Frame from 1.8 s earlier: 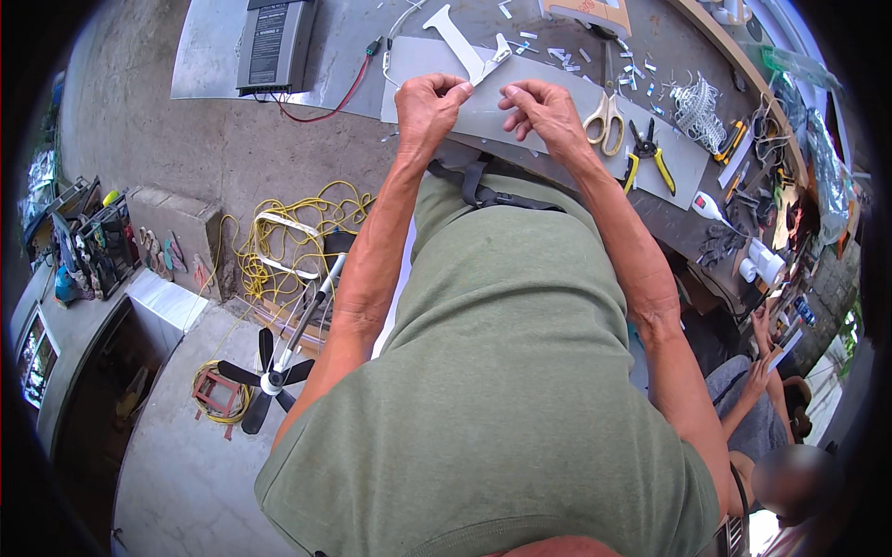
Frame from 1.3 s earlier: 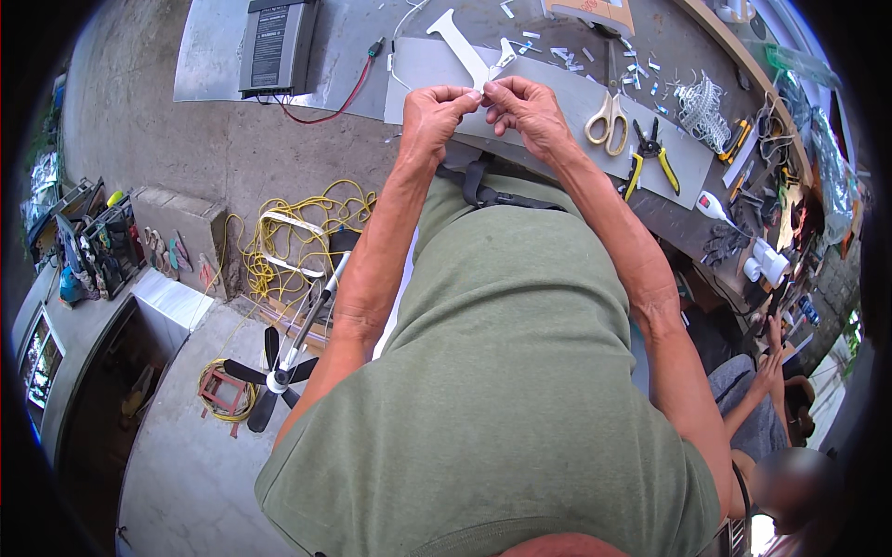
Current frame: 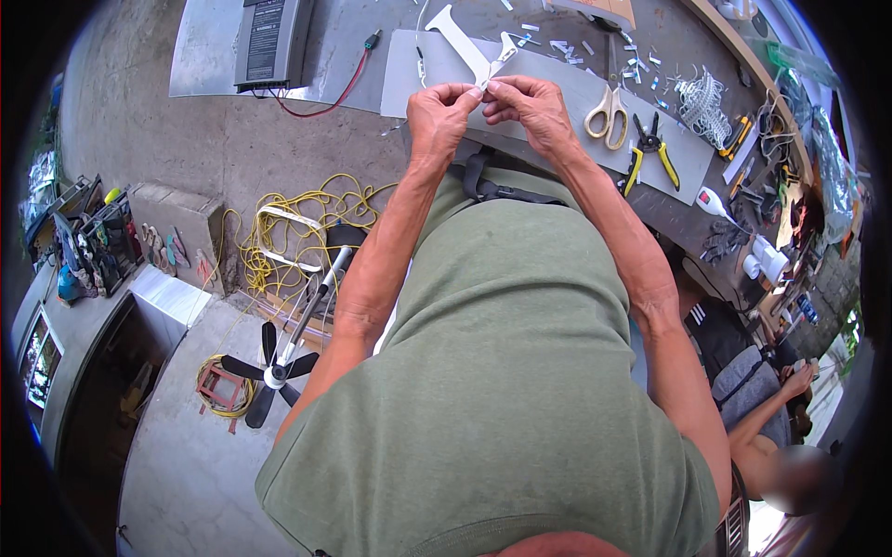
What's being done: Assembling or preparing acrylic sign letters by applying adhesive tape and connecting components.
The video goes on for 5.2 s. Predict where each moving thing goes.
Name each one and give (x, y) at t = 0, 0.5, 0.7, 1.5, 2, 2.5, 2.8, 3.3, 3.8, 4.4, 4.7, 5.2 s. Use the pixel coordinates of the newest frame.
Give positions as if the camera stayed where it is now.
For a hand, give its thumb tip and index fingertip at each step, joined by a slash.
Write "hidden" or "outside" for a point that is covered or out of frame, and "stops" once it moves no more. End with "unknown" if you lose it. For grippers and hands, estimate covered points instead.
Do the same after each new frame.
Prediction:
white LED module string: (481, 88) (481, 88) (483, 89) (461, 84) (472, 79) (477, 77) stops
left hand: (479, 92)/(475, 89) (477, 93)/(475, 91) (479, 94)/(476, 91) (461, 82)/(457, 76) (470, 82)/(465, 81) (474, 84)/(469, 80) (475, 84)/(470, 80) (474, 92)/(468, 80) (476, 88)/(471, 81) stops
right hand: (493, 85)/(484, 86) (493, 87)/(485, 88) (495, 87)/(487, 91) (501, 69)/(482, 50) (500, 79)/(481, 61) (494, 79)/(481, 65) stops

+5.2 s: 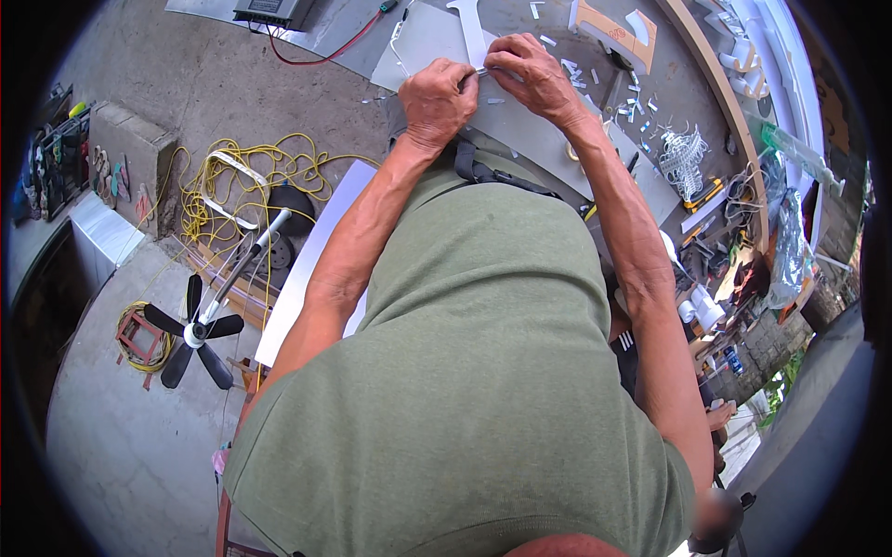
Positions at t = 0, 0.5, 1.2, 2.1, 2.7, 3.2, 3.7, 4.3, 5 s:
white LED module string: (479, 71) (474, 74) (478, 73) (476, 71) (473, 67) (476, 65) (475, 66) (457, 75) (443, 77)
acrylic letter L shell with brown paper face: (615, 32) (615, 32) (615, 32) (615, 32) (615, 32) (605, 27) (681, 84) (631, 75) (615, 76)
left hand: (475, 77)/(472, 71) (466, 86)/(468, 64) (471, 79)/(470, 70) (471, 75)/(466, 69) (462, 69)/(460, 62) (466, 68)/(460, 65) (468, 71)/(460, 68) (461, 84)/(465, 68) (441, 85)/(444, 69)

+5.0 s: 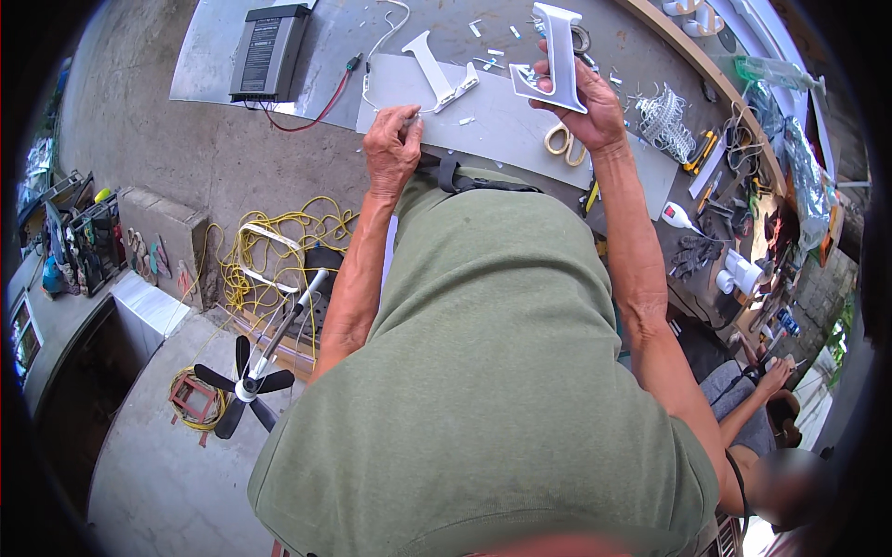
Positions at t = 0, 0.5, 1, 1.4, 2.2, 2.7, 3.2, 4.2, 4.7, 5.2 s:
white LED module string: (418, 114) (419, 114) (419, 114) (418, 115) (419, 116) (420, 117) (422, 114) (391, 115) (387, 76) (438, 77)
acrylic letter L shell with brown paper face: (560, 63) (557, 65) (556, 66) (554, 64) (555, 64) (557, 64) (561, 60) (568, 30) stops
left hand: (418, 121)/(417, 106) (419, 125)/(420, 106) (420, 124)/(419, 106) (421, 124)/(419, 106) (421, 124)/(420, 106) (423, 124)/(422, 108) (423, 123)/(422, 105) (395, 118)/(380, 115) (396, 80)/(393, 83) (443, 86)/(445, 79)
right hand: (583, 61)/(545, 45) (579, 63)/(542, 48) (575, 65)/(536, 49) (574, 65)/(536, 49) (578, 64)/(537, 49) (578, 63)/(539, 47) (584, 58)/(549, 42) (512, 60)/(506, 34) (433, 112)/(433, 104) (450, 93)/(449, 80)

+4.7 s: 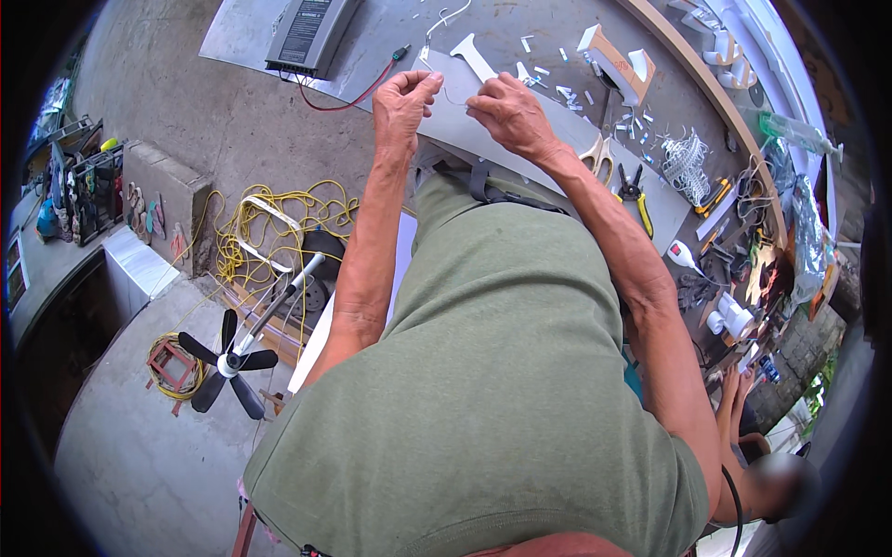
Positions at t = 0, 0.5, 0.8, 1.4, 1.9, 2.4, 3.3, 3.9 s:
flat white letter L backplate: (478, 65) (491, 70) (491, 70) (491, 70) (491, 70) (493, 87) (489, 96) (501, 102)
white LED module string: (431, 72) (481, 83) (476, 76) (490, 80) (473, 65) (480, 61) (464, 86) (500, 93)
left hand: (439, 78)/(434, 80) (485, 93)/(486, 86) (487, 90)/(488, 91) (501, 83)/(497, 89) (483, 68)/(485, 78) (487, 72)/(480, 77) (468, 101)/(466, 82) (478, 119)/(468, 103)
right hand: (469, 116)/(471, 108) (490, 101)/(490, 87) (504, 93)/(500, 86) (503, 95)/(505, 91) (549, 72)/(538, 63) (509, 125)/(505, 115) (493, 97)/(466, 91) (515, 97)/(516, 89)

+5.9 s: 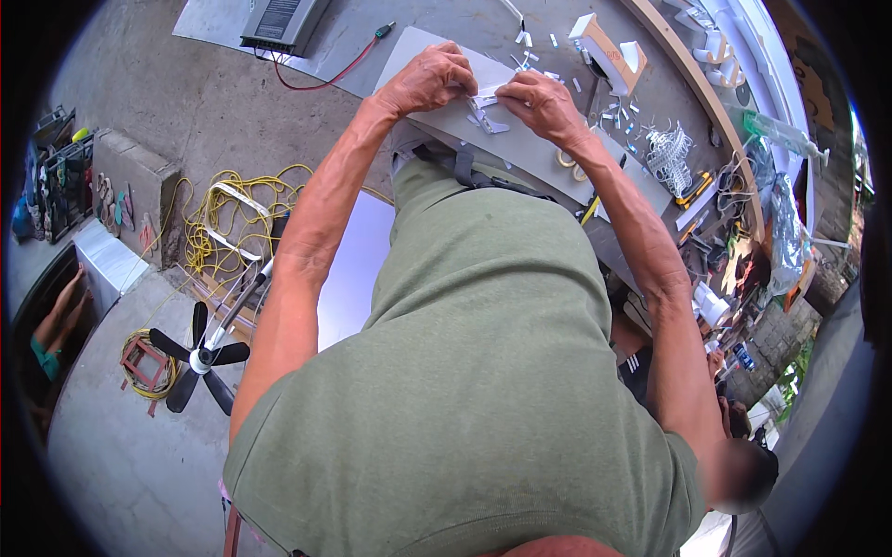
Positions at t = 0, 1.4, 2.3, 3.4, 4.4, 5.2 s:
flat white letter L backplate: (488, 100) (494, 107) (513, 91) (512, 93) (501, 106) (492, 100)
left hand: (463, 99)/(473, 93) (481, 102)/(479, 94) (481, 101)/(479, 98) (477, 105)/(477, 99) (481, 104)/(480, 97) (471, 111)/(480, 86)
right hand: (502, 102)/(501, 96) (497, 101)/(495, 97) (534, 76)/(523, 70) (513, 116)/(512, 93) (496, 105)/(493, 89) (498, 107)/(494, 98)

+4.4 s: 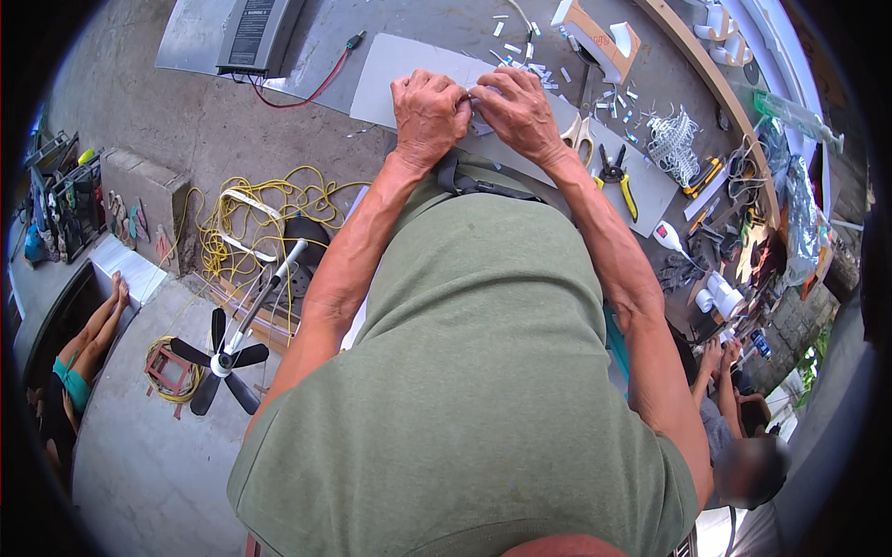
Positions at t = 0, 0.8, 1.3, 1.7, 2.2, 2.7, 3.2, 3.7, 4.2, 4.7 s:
flat white letter L backplate: (477, 111) (464, 106) (464, 107) (466, 111) (471, 112) (478, 111) (488, 105) (511, 104) stops
white LED module string: (471, 93) (466, 95) (466, 95) (471, 95) (471, 96) (483, 84) (484, 87) (500, 72) (508, 75) (508, 75)
left hand: (465, 104)/(464, 96) (457, 111)/(462, 85) (458, 111)/(461, 90) (455, 110)/(467, 102) (456, 109)/(468, 103) (459, 107)/(470, 97) (468, 108)/(468, 89) (497, 92)/(490, 82) (504, 85)/(491, 74) (502, 84)/(498, 74)
right hand: (481, 104)/(475, 88) (484, 105)/(478, 96) (483, 104)/(477, 95) (483, 105)/(476, 96) (481, 104)/(476, 96) (502, 124)/(481, 94) (517, 88)/(492, 72) (519, 85)/(500, 78) (542, 80)/(535, 70) (524, 76)/(519, 68)

